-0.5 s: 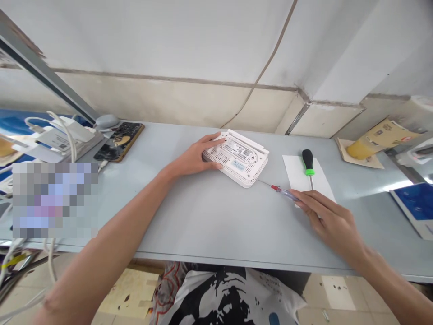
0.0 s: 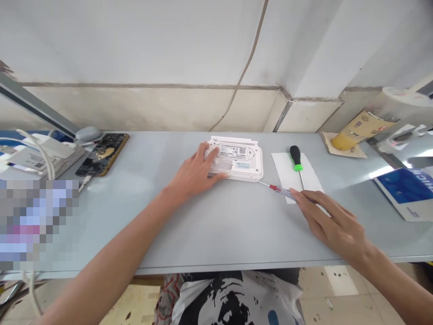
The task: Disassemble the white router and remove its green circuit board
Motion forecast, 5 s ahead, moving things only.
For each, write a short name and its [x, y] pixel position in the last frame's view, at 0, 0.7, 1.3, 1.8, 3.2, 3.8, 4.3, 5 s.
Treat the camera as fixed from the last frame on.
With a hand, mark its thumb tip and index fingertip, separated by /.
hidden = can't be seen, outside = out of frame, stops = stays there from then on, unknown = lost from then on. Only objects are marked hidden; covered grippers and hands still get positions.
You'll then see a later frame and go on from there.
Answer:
white router: [235, 159] [240, 159] [242, 161] [245, 162] [244, 161] [245, 162] [245, 162] [244, 166]
small screwdriver with clear blue and red handle: [282, 190] [287, 189] [290, 186] [283, 199] [267, 207] [256, 203] [252, 207] [273, 215]
left hand: [226, 173]/[219, 150] [238, 180]/[223, 157] [234, 186]/[230, 157] [236, 186]/[233, 157] [231, 191]/[233, 153] [230, 192]/[232, 154] [234, 193]/[232, 154] [229, 192]/[231, 160]
right hand: [305, 202]/[293, 191] [312, 206]/[280, 193] [303, 198]/[299, 187] [300, 214]/[297, 207] [282, 222]/[274, 218] [273, 219]/[260, 216] [260, 221]/[255, 219] [290, 224]/[285, 223]

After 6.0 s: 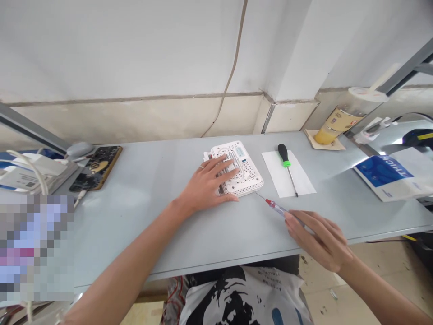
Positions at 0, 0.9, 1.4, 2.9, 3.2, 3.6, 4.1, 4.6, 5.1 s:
small screwdriver with clear blue and red handle: [277, 209] [278, 208] hidden [265, 213] [262, 212] [261, 211] [252, 208] [265, 211] [273, 218]
left hand: [238, 200]/[238, 172] [237, 197]/[240, 171] [238, 197]/[239, 171] [234, 201]/[239, 170] [235, 200]/[238, 171] [234, 201]/[239, 171] [235, 201]/[240, 171] [242, 202]/[241, 172] [227, 202]/[224, 176]

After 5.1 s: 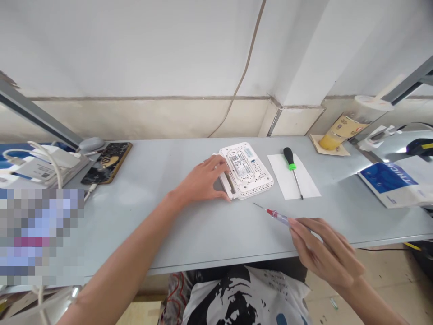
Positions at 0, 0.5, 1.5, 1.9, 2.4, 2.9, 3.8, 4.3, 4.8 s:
white router: [245, 169] [241, 169] [248, 176] [246, 181] [237, 171] [240, 172] [242, 171] [242, 171] [238, 167]
small screwdriver with clear blue and red handle: [279, 217] [285, 200] [260, 207] [257, 211] [276, 195] [276, 213] [270, 216] [283, 216] [281, 193]
left hand: [233, 200]/[231, 175] [232, 184]/[229, 178] [232, 187]/[233, 155] [226, 173]/[227, 157] [223, 187]/[219, 168] [229, 195]/[237, 177] [242, 194]/[239, 177] [241, 194]/[238, 177] [226, 187]/[230, 167]
right hand: [293, 224]/[291, 222] [299, 211]/[296, 204] [274, 216]/[268, 210] [273, 217]/[266, 213] [289, 204]/[288, 197] [292, 223]/[291, 217] [279, 229]/[275, 226] [293, 226]/[296, 217] [297, 203]/[289, 193]

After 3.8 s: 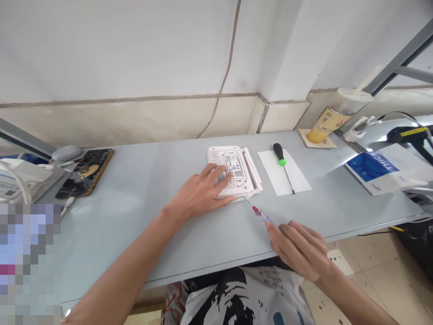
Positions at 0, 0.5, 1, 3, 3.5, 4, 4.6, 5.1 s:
white router: [232, 172] [232, 172] [227, 168] [222, 165] [222, 165] [222, 165] [220, 165] [217, 166]
small screwdriver with clear blue and red handle: [262, 217] [276, 215] [273, 192] [247, 192] [256, 178] [255, 179] [254, 179] [264, 174]
left hand: [234, 195]/[230, 178] [233, 195]/[229, 178] [216, 190]/[220, 169] unknown
right hand: [273, 228]/[268, 227] [286, 224]/[288, 216] [288, 201]/[280, 191] [258, 200]/[255, 192] [267, 185]/[263, 179] [270, 185]/[259, 179] [265, 183]/[261, 178] [275, 181]/[268, 171]

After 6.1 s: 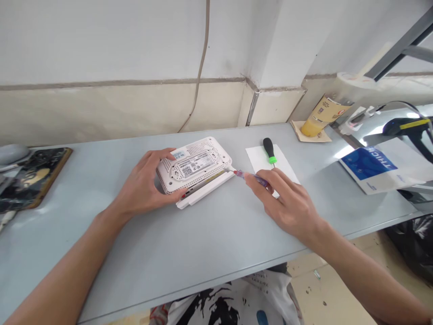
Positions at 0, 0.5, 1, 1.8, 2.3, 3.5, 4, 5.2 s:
white router: [196, 169] [196, 169] [197, 169] [195, 170] [191, 164] [212, 177] [212, 181] [212, 187]
small screwdriver with clear blue and red handle: [246, 176] [247, 169] [241, 177] [246, 180] [275, 172] [280, 175] stops
left hand: [183, 187]/[175, 161] [183, 186]/[174, 161] [184, 188]/[180, 158] [184, 190]/[180, 153] [192, 187]/[176, 160] [205, 201]/[200, 167] [204, 207]/[195, 174] [196, 225]/[194, 163]
right hand: [265, 185]/[247, 178] [265, 172]/[248, 173] [250, 185]/[249, 179] [257, 192]/[252, 183] [282, 181]/[280, 176] [280, 174]/[273, 167] [224, 204]/[208, 163] [230, 208]/[211, 170]

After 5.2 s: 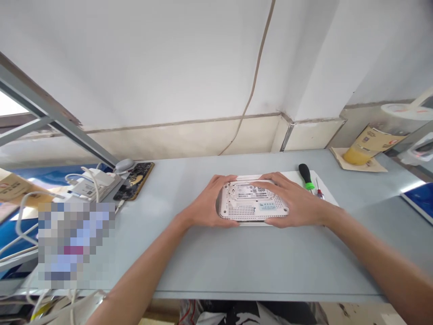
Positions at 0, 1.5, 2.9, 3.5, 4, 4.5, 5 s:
screwdriver with black and green handle: [308, 181] [308, 181] [223, 165] [222, 166] [221, 170] [225, 171] [223, 174]
left hand: [238, 229]/[239, 177] [236, 226]/[238, 175] [241, 224]/[232, 180] [243, 226]/[230, 182] [241, 225]/[230, 183] [241, 225]/[230, 182] [242, 226]/[232, 179]
right hand: [267, 221]/[252, 185] [303, 157]/[308, 156] [212, 158]/[214, 148] [224, 159]/[205, 145] [224, 168]/[227, 169] [223, 179]/[208, 170] [218, 172]/[212, 168]

